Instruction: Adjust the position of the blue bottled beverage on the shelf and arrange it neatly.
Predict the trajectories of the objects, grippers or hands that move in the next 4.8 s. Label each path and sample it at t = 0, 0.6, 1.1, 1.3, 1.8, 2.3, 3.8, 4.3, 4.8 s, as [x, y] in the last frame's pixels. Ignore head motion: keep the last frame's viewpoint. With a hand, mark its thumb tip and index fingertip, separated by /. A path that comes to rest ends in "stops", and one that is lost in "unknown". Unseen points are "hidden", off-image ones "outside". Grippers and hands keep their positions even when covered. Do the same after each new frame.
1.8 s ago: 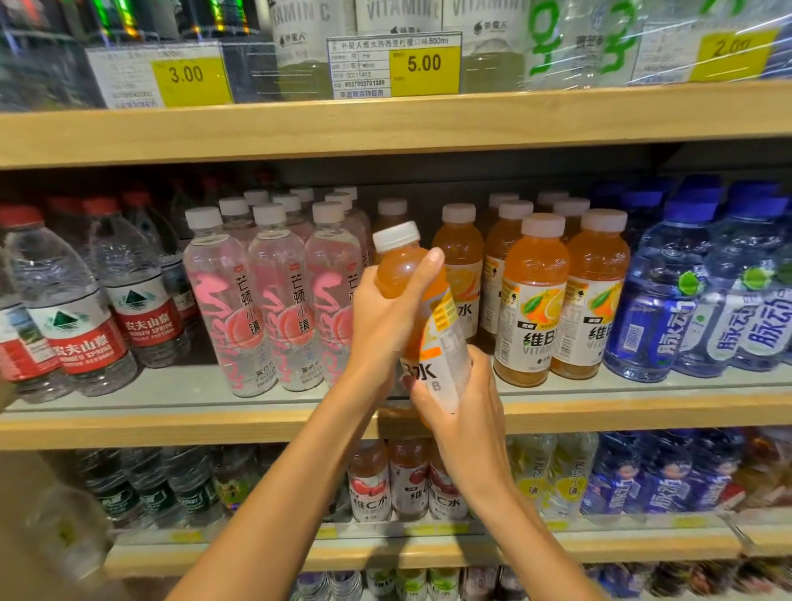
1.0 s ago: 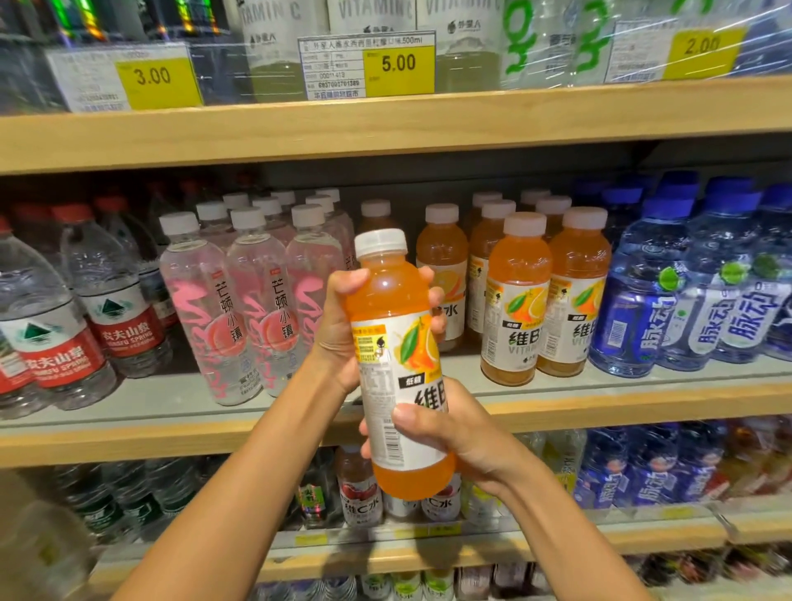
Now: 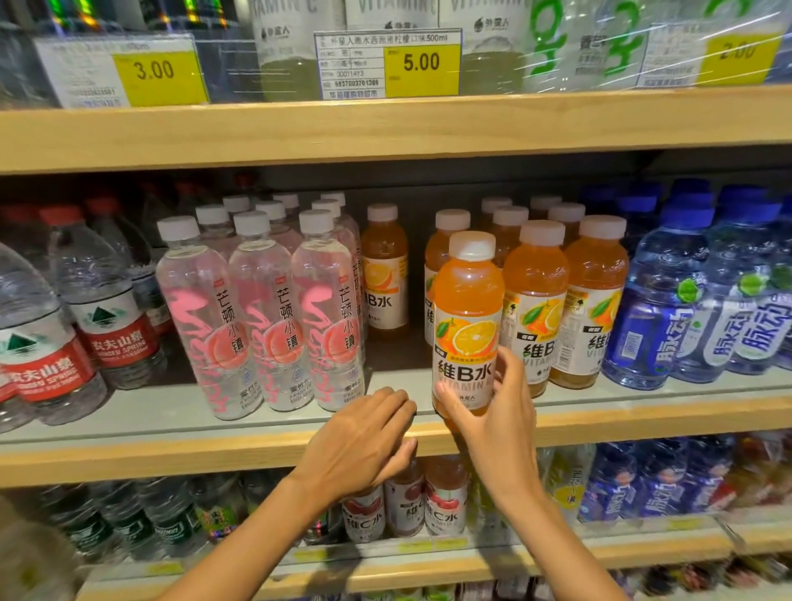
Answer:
orange vitamin drink bottle: [467, 326] [455, 291] [454, 279] stops
orange vitamin drink bottle: [385, 270] [385, 270] [385, 270] [385, 270] [387, 276] [396, 325] [431, 365] [431, 352] [427, 381]
left hand: [413, 435]/[408, 405] [411, 436]/[407, 404] [334, 446]/[339, 415] [327, 448]/[332, 413] [327, 445]/[331, 411] [328, 438]/[326, 413] [420, 267]/[447, 282] [449, 268]/[427, 276] [418, 282]/[458, 285]
right hand: [435, 385]/[483, 346] [446, 340]/[470, 331] [410, 338]/[420, 330] [371, 322]/[404, 301] [374, 328]/[404, 320] [367, 380]/[414, 342] [449, 401]/[384, 397] [432, 399]/[442, 359] [467, 396]/[384, 421]

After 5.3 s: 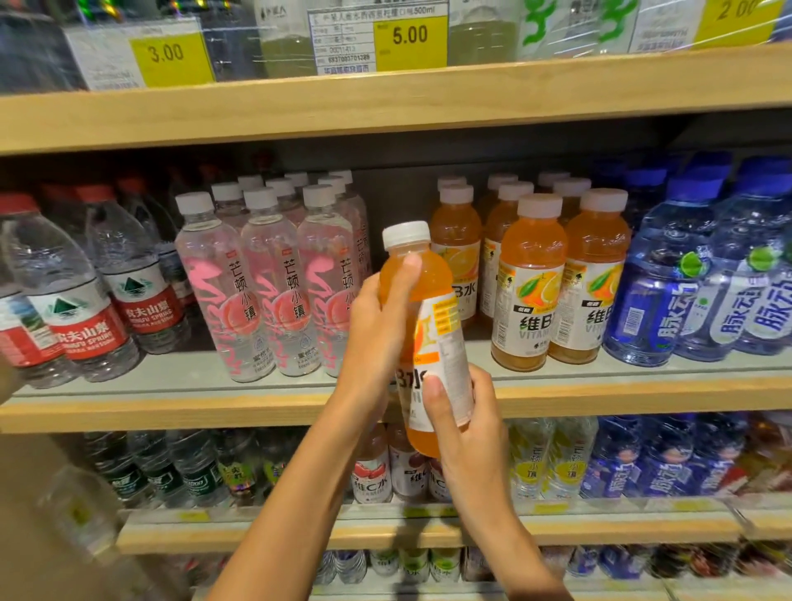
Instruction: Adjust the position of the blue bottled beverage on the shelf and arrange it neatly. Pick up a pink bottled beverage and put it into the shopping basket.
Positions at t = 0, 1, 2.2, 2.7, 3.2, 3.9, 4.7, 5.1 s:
orange vitamin drink bottle: [424, 337] [425, 342] [460, 284] stops
pink peach water bottle: [328, 281] [328, 281] [328, 281] [328, 281] [330, 284] [270, 360] [256, 407] [316, 360]
left hand: [419, 256]/[435, 276] [399, 266]/[429, 281] [409, 404]/[411, 380] [293, 400]/[293, 381] [283, 407]/[283, 375] [262, 258]/[301, 264] unknown
right hand: [427, 380]/[434, 361] [402, 400]/[409, 363] [442, 340]/[492, 321] [377, 362]/[390, 343] [311, 331]/[352, 311] [274, 429]/[303, 370] [265, 463]/[236, 453] [303, 425]/[334, 388]

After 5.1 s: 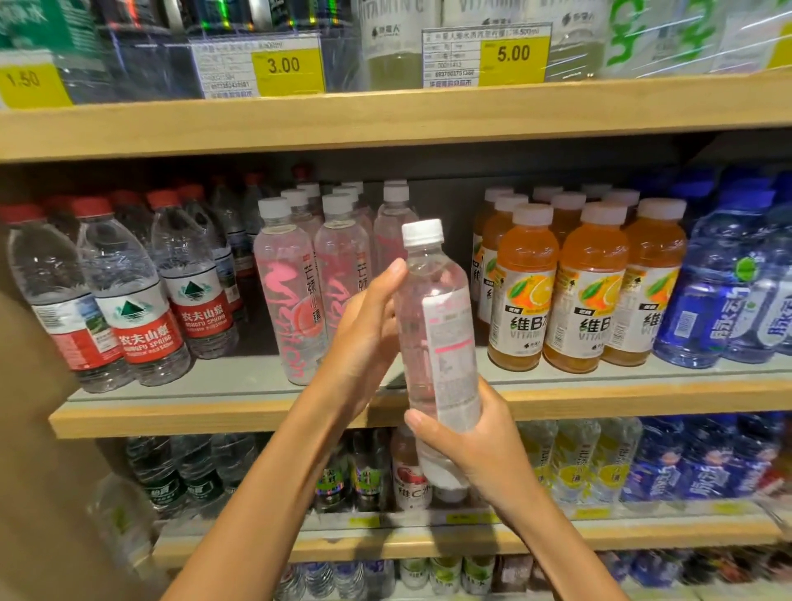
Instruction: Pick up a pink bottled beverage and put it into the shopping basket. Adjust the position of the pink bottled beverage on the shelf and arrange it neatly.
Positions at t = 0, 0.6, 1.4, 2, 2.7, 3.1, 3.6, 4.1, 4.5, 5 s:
pink peach water bottle: [438, 353] [617, 413] outside outside outside outside outside outside outside hidden
left hand: [404, 263]/[438, 269] [663, 421]/[633, 373] outside outside outside outside outside outside outside outside
right hand: [403, 421]/[420, 386] [555, 464]/[580, 438] unknown

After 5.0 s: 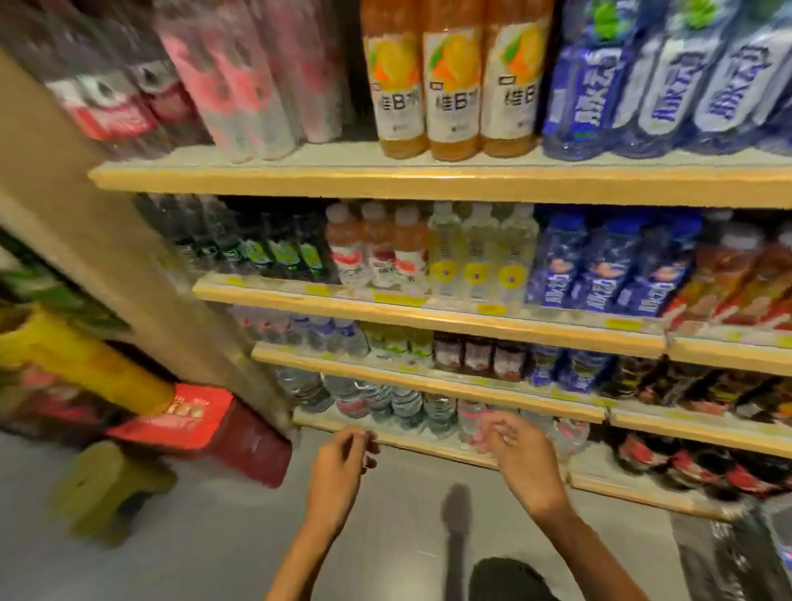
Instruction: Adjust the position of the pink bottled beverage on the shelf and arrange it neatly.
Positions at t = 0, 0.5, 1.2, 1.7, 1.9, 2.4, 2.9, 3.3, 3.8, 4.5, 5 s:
pink peach water bottle: [312, 68] [312, 68] [320, 51] [316, 85] [281, 108] [232, 103] [237, 110] [260, 119] [419, 403] [717, 533] outside
left hand: [361, 433]/[377, 444] [241, 263]/[256, 265] [272, 183]/[280, 164] [251, 159]/[262, 154] [213, 56]/[242, 62] [168, 6]/[226, 12] [197, 12]/[255, 21] [240, 74]/[287, 73] [450, 410]/[455, 409] [778, 558]/[769, 542] outside
right hand: [481, 430]/[472, 429] [311, 242]/[302, 238] [296, 122]/[297, 123] [277, 137]/[306, 111] [238, 160]/[266, 130] [204, 139]/[241, 132] [196, 159]/[214, 152] [228, 174]/[238, 155] [410, 500]/[409, 484] outside outside

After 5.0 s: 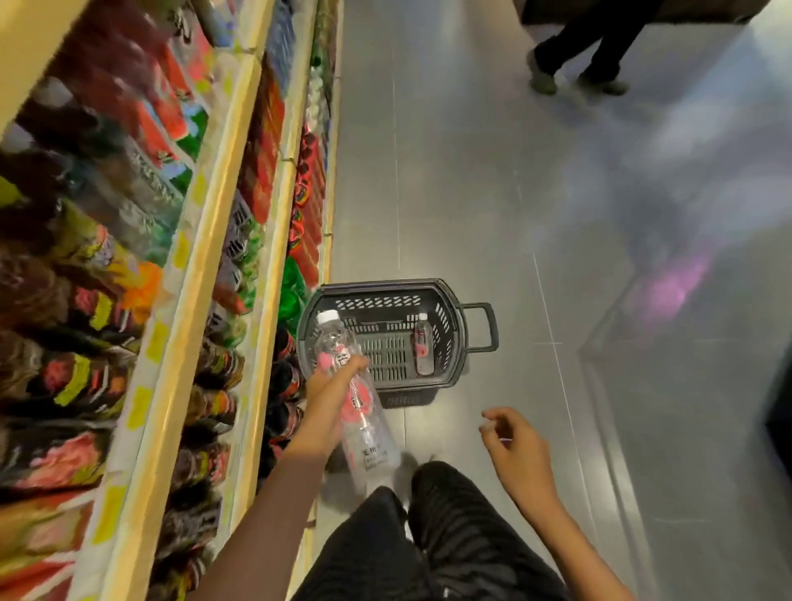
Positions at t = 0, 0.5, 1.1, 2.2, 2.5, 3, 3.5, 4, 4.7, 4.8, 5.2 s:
pink peach water bottle: [355, 403] [379, 314] [403, 345] [411, 332] [411, 332] hidden hidden hidden hidden hidden hidden
left hand: [377, 361]/[352, 356] [394, 293]/[381, 293] [414, 341]/[402, 334] [371, 297]/[387, 302] [345, 337]/[367, 339] [356, 499]/[373, 478] outside outside unknown
right hand: [487, 426]/[480, 418] [465, 306]/[463, 304] [449, 327]/[459, 322] [470, 287]/[462, 294] [468, 294]/[459, 298] [419, 349]/[425, 364] outside outside unknown

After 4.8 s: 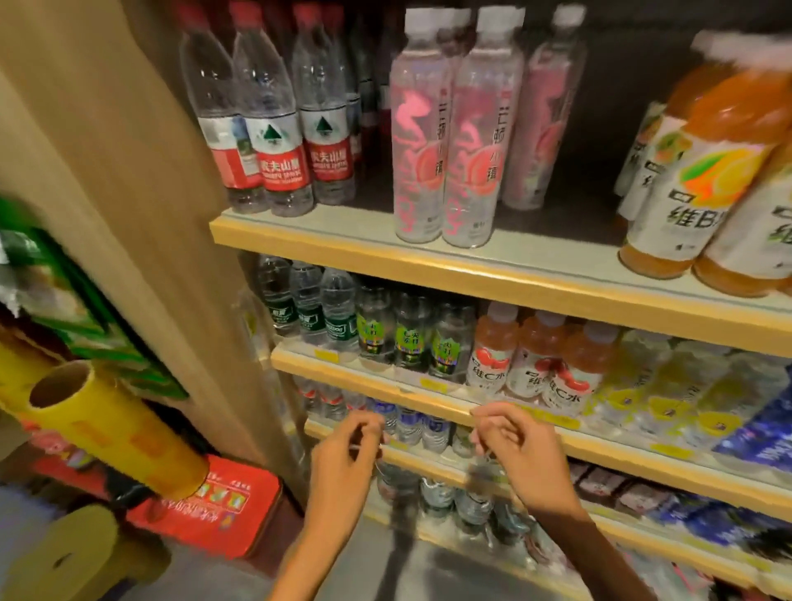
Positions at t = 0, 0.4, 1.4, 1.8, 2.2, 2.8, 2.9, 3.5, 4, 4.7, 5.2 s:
pink peach water bottle: [544, 112] [544, 112] [568, 136] [508, 207] [494, 187] [471, 193] [486, 190] [468, 208] [464, 220] [601, 160] [602, 158]
left hand: [375, 421]/[390, 425] [472, 263]/[476, 251] [468, 269]/[475, 260] [535, 92]/[551, 120] [547, 76]/[558, 89] [495, 54]/[534, 105] [466, 75]/[496, 105] [506, 99]/[504, 108] [485, 80]/[546, 115] [500, 280]/[508, 263] [500, 285]/[512, 259]
right hand: [479, 425]/[470, 420] [528, 195]/[551, 185] [523, 197]/[555, 186] [452, 282]/[491, 244] [520, 245]/[452, 253] [459, 234]/[436, 247] [454, 234]/[460, 235] [470, 263]/[474, 244] [429, 278]/[441, 262] [542, 205]/[585, 179] [547, 229]/[613, 208]

